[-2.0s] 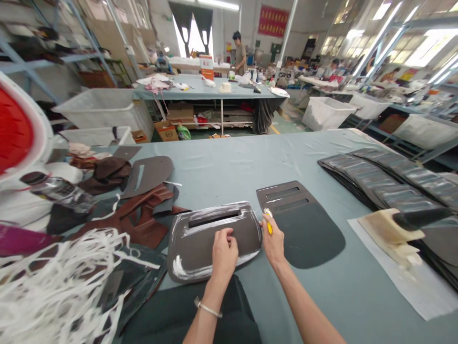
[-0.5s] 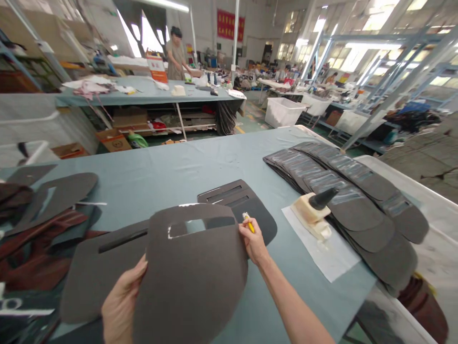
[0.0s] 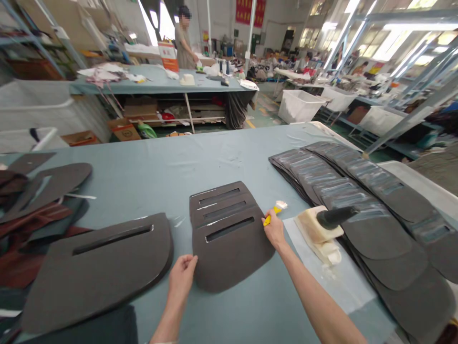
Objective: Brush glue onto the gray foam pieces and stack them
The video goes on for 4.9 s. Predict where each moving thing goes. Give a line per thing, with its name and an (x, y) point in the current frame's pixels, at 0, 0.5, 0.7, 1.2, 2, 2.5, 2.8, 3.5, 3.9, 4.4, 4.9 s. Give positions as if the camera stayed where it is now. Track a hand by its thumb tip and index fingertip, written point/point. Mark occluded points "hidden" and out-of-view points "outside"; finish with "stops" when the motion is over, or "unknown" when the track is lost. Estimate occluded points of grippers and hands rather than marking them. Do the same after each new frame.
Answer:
yellow-handled glue brush: (274, 213) (271, 209) (271, 208) (269, 209) (269, 208) (267, 207) (270, 205) (199, 316) (267, 246) (280, 230) (243, 240)
gray slotted foam piece: (233, 248) (237, 244) (237, 243) (234, 245) (238, 242) (236, 244) (236, 242) (232, 228) stops
dark green fabric piece: (89, 328) (89, 328) (89, 328) (89, 328) (89, 328) (89, 328) (89, 328) outside (227, 289) (241, 267) (240, 266)
left hand: (198, 256)/(193, 260) (199, 251)/(193, 255) (199, 252)/(194, 256) (201, 251)/(194, 257) (199, 252)/(195, 254) (199, 252)/(196, 255) (195, 256)/(191, 254) outside (218, 305)/(212, 283) (228, 299)/(228, 276) (153, 310)/(156, 291)
right hand: (265, 220)/(265, 217) (265, 218)/(263, 214) (265, 217)/(263, 214) (266, 217)/(263, 213) (264, 217)/(262, 213) (264, 219)/(262, 215) (263, 217)/(263, 214) outside/(192, 337) (256, 260)/(259, 260) (274, 244)/(269, 239) (238, 247)/(240, 236)

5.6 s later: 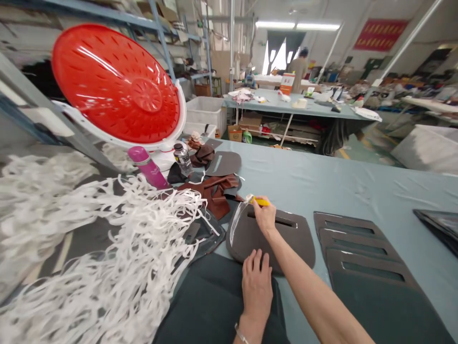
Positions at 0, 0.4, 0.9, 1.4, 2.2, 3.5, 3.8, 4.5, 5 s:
yellow-handled glue brush: (258, 201) (319, 219) (348, 285) (339, 296) (265, 216) (339, 255) (390, 287) outside outside
gray slotted foam piece: (272, 237) (272, 237) (272, 237) (272, 237) (272, 237) (290, 242) (367, 329) outside (412, 341)
left hand: (266, 270)/(269, 256) (268, 268)/(269, 255) (270, 266)/(271, 256) (247, 244)/(248, 235) (261, 251)/(257, 236) (333, 257)/(324, 245) (379, 311)/(363, 283) (383, 330)/(353, 314) (371, 318)/(352, 308)
right hand: (251, 204)/(250, 203) (314, 214)/(313, 217) (341, 279)/(339, 287) (330, 290)/(328, 290) (271, 217)/(269, 216) (331, 253)/(322, 252) unknown

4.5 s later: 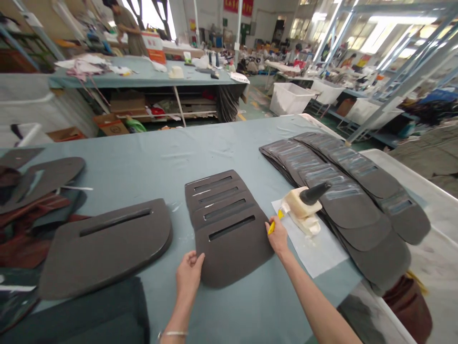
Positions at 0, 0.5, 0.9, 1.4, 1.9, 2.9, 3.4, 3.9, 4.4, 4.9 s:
yellow-handled glue brush: (277, 219) (274, 215) (272, 216) (273, 215) (273, 215) (241, 242) (228, 258) (278, 224) (291, 235) (321, 281)
gray slotted foam piece: (235, 246) (235, 240) (236, 241) (235, 241) (236, 241) (234, 232) stops
dark green fabric piece: (89, 317) (89, 317) (89, 317) (89, 317) (89, 317) outside (185, 310) (244, 262) stops
left hand: (204, 253)/(197, 253) (202, 249)/(195, 250) (201, 250)/(195, 250) (203, 251)/(196, 251) (202, 251)/(196, 250) outside (186, 296)/(189, 283) (232, 297)/(234, 276) (235, 288)/(229, 276) (297, 278)/(282, 268)
right hand: (267, 223)/(269, 223) (264, 221)/(267, 220) (264, 221)/(267, 219) (266, 221)/(267, 219) (265, 221)/(266, 220) (230, 256)/(234, 255) (219, 276)/(223, 274) (272, 234)/(270, 233) (281, 239)/(282, 236) (318, 290)/(314, 287)

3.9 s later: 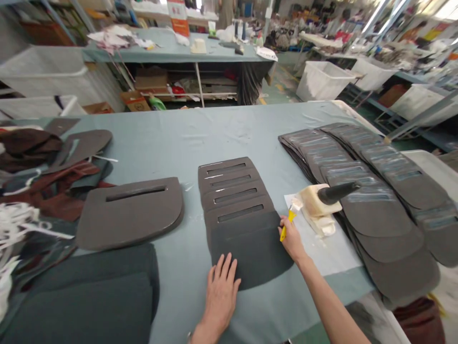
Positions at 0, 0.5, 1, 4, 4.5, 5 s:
yellow-handled glue brush: (289, 219) (302, 233) (333, 289) (354, 272) (210, 252) (31, 239)
left hand: (234, 279)/(237, 261) (237, 273)/(233, 260) (305, 280)/(288, 265) unknown
right hand: (281, 228)/(279, 227) (291, 236)/(292, 232) (328, 297)/(324, 294) (352, 275)/(346, 266) (199, 258)/(212, 243) (18, 242)/(36, 236)

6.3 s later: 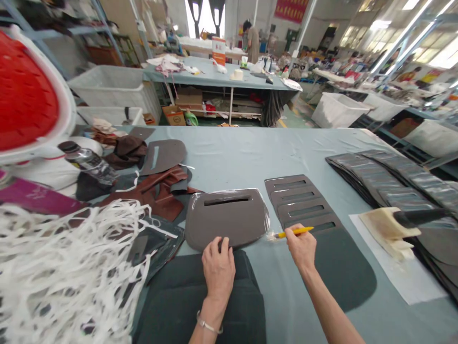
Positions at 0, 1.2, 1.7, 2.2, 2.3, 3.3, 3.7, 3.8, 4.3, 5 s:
yellow-handled glue brush: (290, 233) (291, 239) (213, 207) (212, 199) (233, 196) (279, 212) (326, 232) (352, 243) (402, 268) (383, 250)
gray slotted foam piece: (227, 219) (227, 219) (227, 219) (227, 219) (227, 219) (234, 220) (288, 280) (303, 284) (350, 284) (354, 277)
left hand: (230, 250)/(229, 239) (199, 246)/(205, 237) (232, 242)/(234, 231) (231, 238)/(231, 228) (232, 236)/(233, 226) (262, 213)/(258, 208) (303, 284)/(285, 258) (311, 286)/(294, 263) (339, 287)/(324, 283) (331, 283)/(318, 268)
right hand: (288, 227)/(287, 232) (285, 238)/(284, 240) (216, 205)/(215, 205) (217, 197)/(215, 197) (233, 195)/(231, 196) (272, 213)/(268, 213) (333, 236)/(325, 235) (349, 245)/(344, 244) (391, 266)/(390, 266) (372, 255)/(373, 253)

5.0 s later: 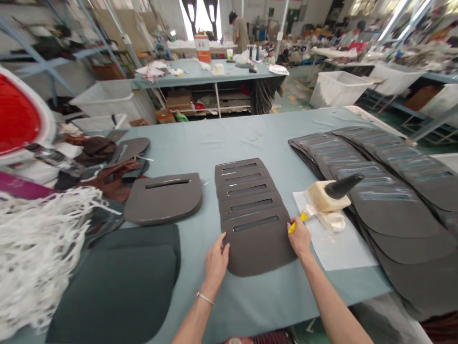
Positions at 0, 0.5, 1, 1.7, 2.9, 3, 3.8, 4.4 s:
yellow-handled glue brush: (299, 220) (298, 218) (299, 221) (298, 217) (294, 226) (275, 228) (308, 240) (282, 223)
gray slotted foam piece: (258, 242) (258, 241) (259, 241) (259, 240) (250, 236) stops
dark green fabric piece: (118, 285) (118, 285) (118, 285) (118, 285) (64, 322) (65, 325) (264, 273) (230, 272)
left hand: (226, 245)/(224, 234) (226, 243)/(225, 233) (227, 241)/(225, 232) (226, 243)/(225, 233) (156, 286)/(152, 282) (163, 286)/(162, 284) (242, 293)/(247, 274) (217, 280)/(228, 272)
right hand: (289, 224)/(291, 223) (289, 225)/(291, 223) (291, 226)/(291, 224) (289, 223)/(291, 222) (279, 233)/(282, 228) (261, 240)/(264, 235) (299, 252)/(296, 244) (269, 231)/(273, 223)

